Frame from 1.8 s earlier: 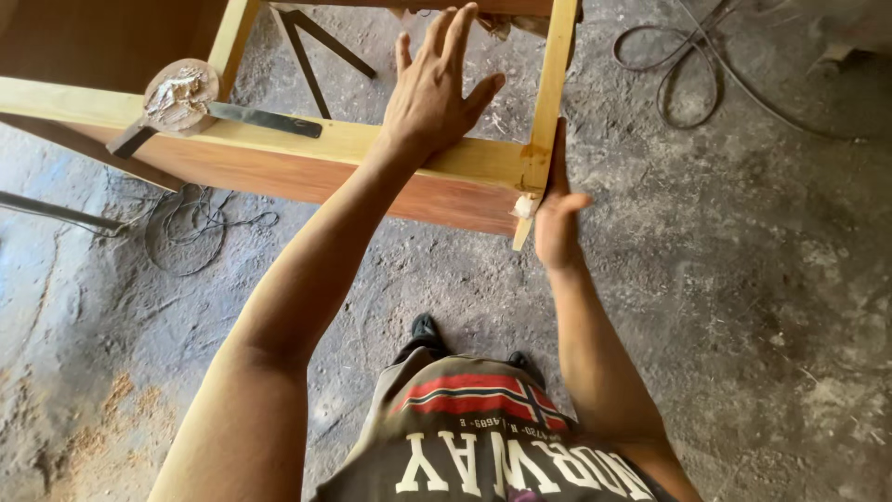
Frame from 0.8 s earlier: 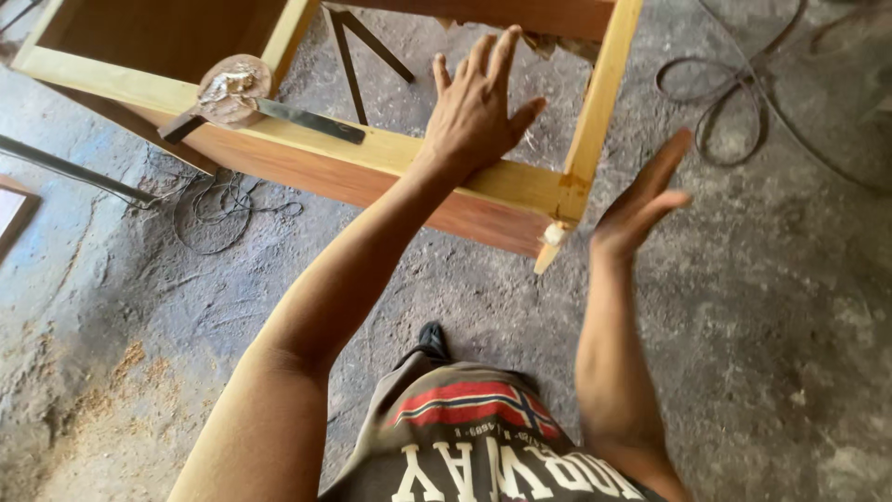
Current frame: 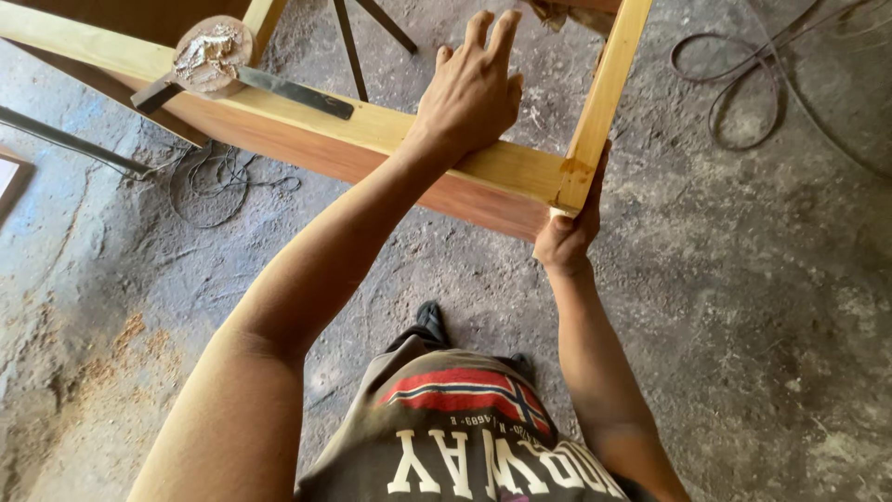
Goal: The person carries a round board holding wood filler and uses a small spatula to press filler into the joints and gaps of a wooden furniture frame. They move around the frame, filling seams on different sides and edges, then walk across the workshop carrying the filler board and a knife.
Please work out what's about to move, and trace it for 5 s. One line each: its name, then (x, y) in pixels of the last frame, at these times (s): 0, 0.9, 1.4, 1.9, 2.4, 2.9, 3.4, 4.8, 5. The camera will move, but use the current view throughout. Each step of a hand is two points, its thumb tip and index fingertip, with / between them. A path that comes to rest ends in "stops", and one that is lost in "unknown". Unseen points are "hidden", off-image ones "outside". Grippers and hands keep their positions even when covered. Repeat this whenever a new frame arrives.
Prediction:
round wooden filler board with handle: (213, 56) (213, 56) (213, 56) (213, 56) (213, 56) (213, 56) (213, 56) (232, 44) (231, 41)
small metal spatula knife: (290, 91) (290, 91) (290, 91) (290, 91) (290, 91) (290, 91) (290, 91) (273, 73) (270, 73)
left hand: (517, 75)/(512, 6) (547, 212)/(547, 189) (544, 213)/(544, 195) (533, 212)/(548, 194) (519, 241)/(522, 229) (368, 267)/(363, 281) (253, 278)/(257, 268) (208, 74)/(200, 58) (205, 75)/(199, 55)
right hand: (565, 223)/(603, 154) (561, 185)/(583, 146) (589, 229)/(585, 151) (561, 238)/(574, 163) (547, 251)/(574, 222) (497, 303)/(510, 314) (308, 254)/(306, 235) (297, 82)/(296, 75) (294, 79)/(291, 69)

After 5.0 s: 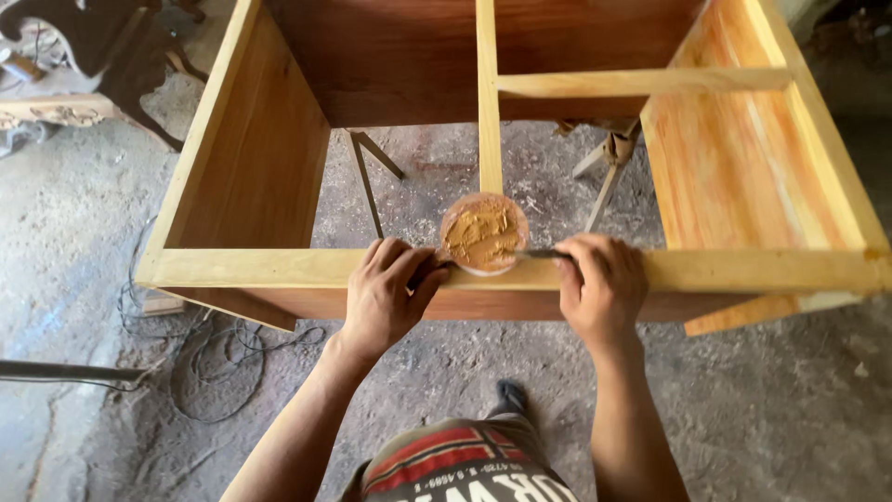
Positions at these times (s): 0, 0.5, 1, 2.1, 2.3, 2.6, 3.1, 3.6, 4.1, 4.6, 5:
round wooden filler board with handle: (484, 233) (482, 234) (480, 233) (478, 227) (475, 223) (475, 220) (440, 228) outside outside (79, 242) (108, 235)
small metal spatula knife: (546, 254) (592, 191) (573, 204) (578, 214) (576, 212) (579, 211) (605, 208) (490, 179) (490, 156) (494, 180) (497, 202)
left hand: (441, 272)/(433, 254) (443, 272)/(431, 252) (443, 273)/(432, 249) (444, 270)/(428, 244) (443, 265)/(428, 241) (441, 263)/(428, 240) (410, 266)/(394, 245) outside outside (79, 298)/(96, 290) (118, 278)/(133, 272)
right hand: (558, 252)/(563, 244) (606, 208)/(616, 203) (590, 220)/(598, 209) (591, 224)/(597, 207) (593, 224)/(598, 208) (592, 221)/(601, 209) (633, 226)/(639, 217) (522, 207)/(530, 203) (514, 183)/(529, 193) unknown

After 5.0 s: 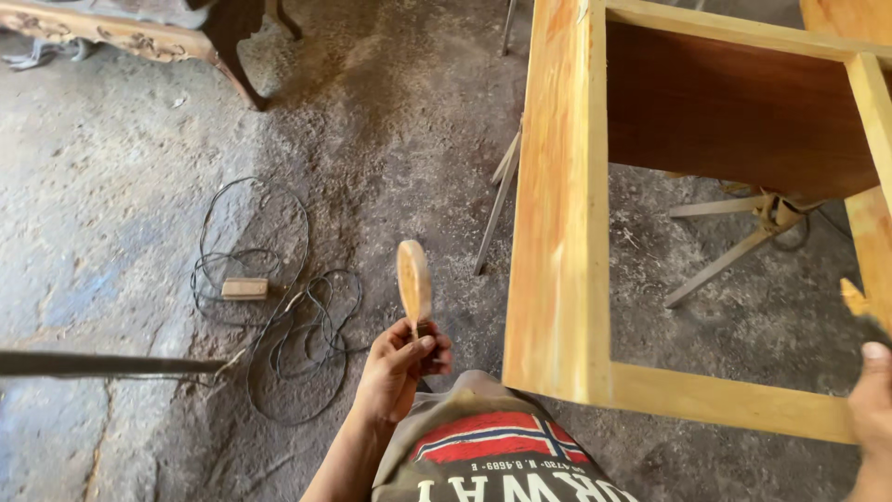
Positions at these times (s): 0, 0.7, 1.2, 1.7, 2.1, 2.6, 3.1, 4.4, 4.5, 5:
round wooden filler board with handle: (414, 282) (328, 207) (424, 118) (459, 23) outside outside outside outside outside outside
small metal spatula knife: (867, 322) (712, 340) (673, 250) (629, 150) (590, 22) (596, 37) (591, 49) (665, 96) (666, 105) hidden
left hand: (427, 337)/(430, 326) (322, 242)/(319, 248) (404, 143)/(403, 146) (440, 47)/(441, 48) outside outside outside outside outside outside
right hand: (849, 356)/(851, 353) (710, 371)/(723, 376) (692, 318)/(700, 322) (628, 159)/(635, 153) (589, 32)/(597, 16) (590, 49)/(596, 31) (585, 60)/(593, 46) (650, 113)/(660, 99) (648, 123)/(660, 110) unknown

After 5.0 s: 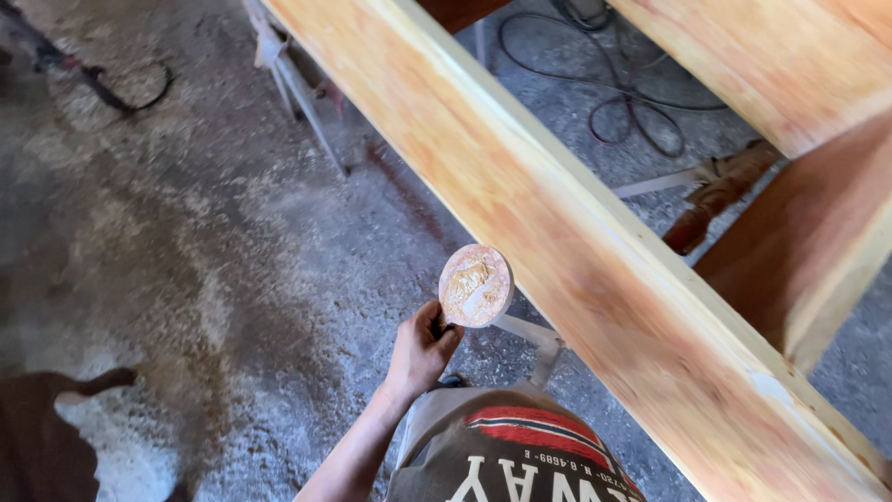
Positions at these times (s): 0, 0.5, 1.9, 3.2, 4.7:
round wooden filler board with handle: (475, 286) (366, 277) (158, 103) (140, 77) outside
small metal spatula knife: hidden hidden hidden (237, 32) outside
left hand: (457, 328)/(445, 331) (367, 318)/(364, 321) (151, 140)/(150, 145) (126, 111)/(126, 119) outside

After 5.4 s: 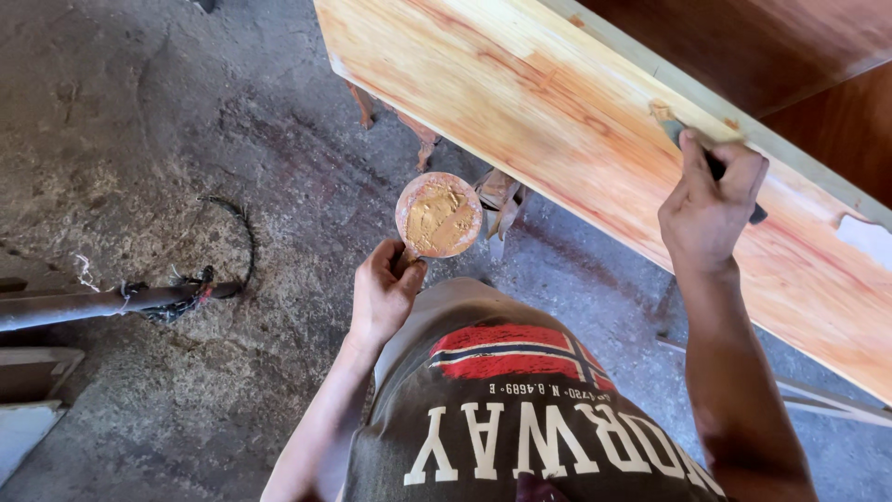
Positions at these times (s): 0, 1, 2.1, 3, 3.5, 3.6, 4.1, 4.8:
round wooden filler board with handle: (438, 215) (397, 205) outside outside outside outside outside outside
small metal spatula knife: (693, 148) (681, 132) (636, 22) outside outside outside outside (503, 100)
left hand: (419, 265)/(412, 260) (382, 259)/(373, 258) outside/(279, 14) outside outside outside outside outside
right hand: (698, 166)/(684, 134) (690, 156)/(670, 133) (658, 33)/(646, 9) (614, 17)/outside (610, 13)/outside (610, 1)/outside (591, 14)/outside (513, 138)/(521, 103)

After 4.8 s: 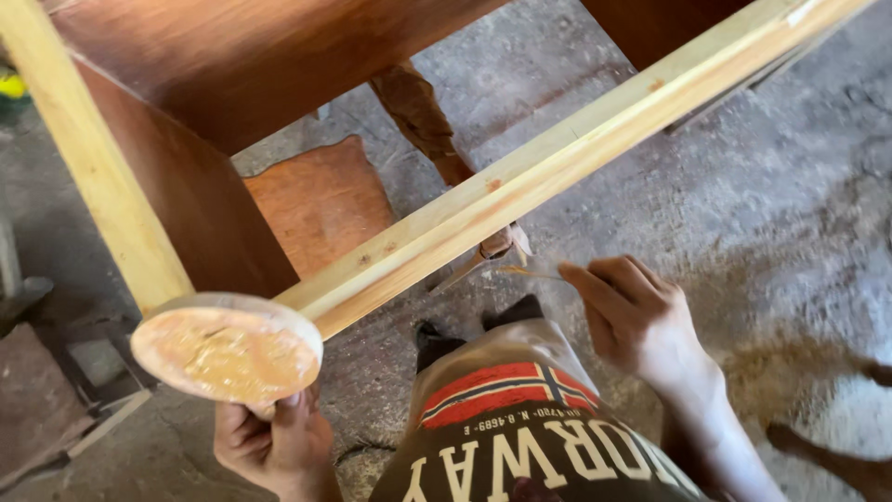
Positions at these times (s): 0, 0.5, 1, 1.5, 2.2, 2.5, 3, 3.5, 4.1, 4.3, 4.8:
round wooden filler board with handle: (227, 349) (206, 415) (25, 472) outside outside outside outside outside outside outside outside
small metal spatula knife: (549, 276) (597, 150) (327, 179) (33, 211) (3, 119) outside outside outside outside outside outside
left hand: (287, 383)/(283, 383) (266, 448)/(247, 442) outside/(54, 498) outside outside outside outside outside outside outside outside
right hand: (593, 289)/(570, 268) (605, 167)/(598, 158) (335, 223)/(323, 200) (60, 227)/(18, 198) (11, 135)/(0, 118) outside outside outside outside outside outside

